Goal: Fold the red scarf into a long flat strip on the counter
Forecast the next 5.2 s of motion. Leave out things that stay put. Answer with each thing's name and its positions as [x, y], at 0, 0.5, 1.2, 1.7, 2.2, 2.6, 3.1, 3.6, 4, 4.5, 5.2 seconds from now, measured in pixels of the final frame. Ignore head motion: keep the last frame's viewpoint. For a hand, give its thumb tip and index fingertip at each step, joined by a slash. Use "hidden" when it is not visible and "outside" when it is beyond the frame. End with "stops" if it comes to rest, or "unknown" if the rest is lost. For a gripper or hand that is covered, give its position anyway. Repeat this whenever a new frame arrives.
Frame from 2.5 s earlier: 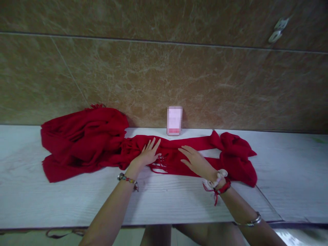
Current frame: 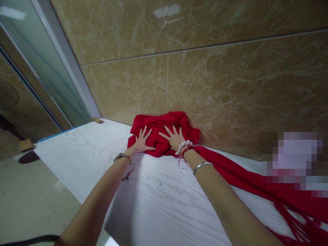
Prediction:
long red fringed scarf: [261, 186] [296, 198] outside outside outside outside outside outside outside outside outside
bunch of crumpled red scarves: [161, 134] [159, 134] [160, 141] [156, 141] stops
left hand: [155, 149]/[152, 129] [152, 147]/[149, 131] [179, 171]/[177, 144] [243, 194]/[237, 175] [276, 236]/[251, 195] [290, 233]/[278, 201] [270, 203]/[251, 175] [278, 212]/[254, 177] [271, 214]/[232, 177] [266, 213]/[231, 178] unknown
right hand: [169, 148]/[158, 133] [164, 157]/[157, 136] [240, 185]/[232, 165] outside outside outside [317, 237]/[300, 214] outside outside/[327, 207] [318, 244]/[291, 211] outside/[300, 218]

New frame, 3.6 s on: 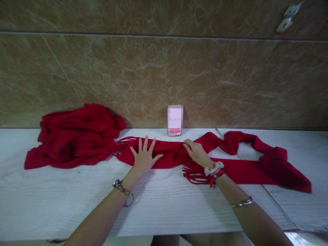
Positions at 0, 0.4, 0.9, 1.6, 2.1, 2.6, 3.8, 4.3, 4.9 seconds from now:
long red fringed scarf: [197, 146] [201, 145] [200, 145] [202, 146] [208, 149] stops
left hand: [161, 153]/[154, 139] [160, 156]/[145, 144] [157, 157]/[146, 145] unknown
right hand: [184, 145]/[182, 145] [180, 148]/[175, 141] [174, 160]/[168, 150] [177, 163]/[172, 152] [179, 163]/[174, 152] [176, 158]/[168, 151] [171, 168]/[171, 151] [171, 168]/[173, 150] [171, 163]/[172, 148]

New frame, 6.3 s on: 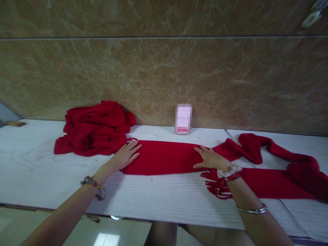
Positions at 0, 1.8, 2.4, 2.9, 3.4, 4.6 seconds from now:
long red fringed scarf: [197, 158] [198, 156] [203, 156] [208, 151] [206, 153] [221, 157]
left hand: [138, 153]/[140, 146] [165, 147]/[166, 139] [158, 150]/[161, 145] [197, 164]/[202, 157] [199, 165]/[200, 156] [205, 172]/[210, 163]
right hand: [193, 168]/[194, 148] [200, 168]/[198, 146] [209, 148]/[207, 140] [211, 139]/[210, 138] [202, 137]/[202, 136] unknown

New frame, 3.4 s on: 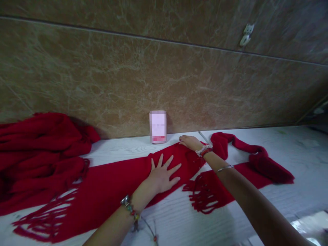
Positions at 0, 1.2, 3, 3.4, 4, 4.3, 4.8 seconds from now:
long red fringed scarf: [186, 161] [200, 164] [180, 167] [175, 170] [188, 170] [173, 173] [153, 183]
left hand: [181, 178]/[181, 166] [188, 185]/[191, 172] [122, 178]/[123, 165] [135, 179]/[145, 161] [122, 196]/[125, 195] [118, 165]/[128, 164] [51, 202]/[55, 194]

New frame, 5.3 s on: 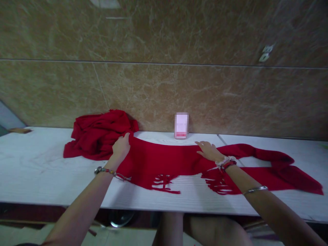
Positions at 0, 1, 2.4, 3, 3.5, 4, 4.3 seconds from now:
long red fringed scarf: [190, 159] [189, 157] [206, 160] [210, 157] [216, 157] [214, 154] [209, 153]
left hand: [125, 142]/[127, 135] [150, 166]/[153, 156] [199, 168]/[199, 159] [198, 160]/[197, 153] [217, 164]/[209, 149] [211, 159]/[198, 146] [204, 159]/[190, 145]
right hand: [197, 152]/[194, 144] [190, 143]/[187, 140] [215, 144]/[212, 139] [263, 151]/[258, 152] unknown

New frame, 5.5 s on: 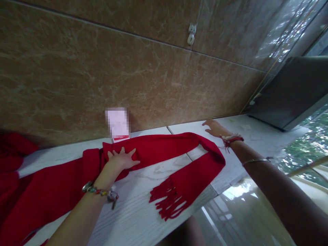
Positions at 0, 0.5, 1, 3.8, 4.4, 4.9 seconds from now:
long red fringed scarf: [151, 149] [156, 146] [160, 150] [146, 151] [147, 150] hidden
left hand: [140, 162]/[133, 150] [161, 165]/[160, 154] [145, 179]/[150, 163] [153, 163]/[148, 152] [155, 161]/[151, 150] unknown
right hand: [207, 130]/[201, 128] [208, 139]/[206, 142] [214, 119]/[213, 120] [209, 135]/[206, 130] unknown

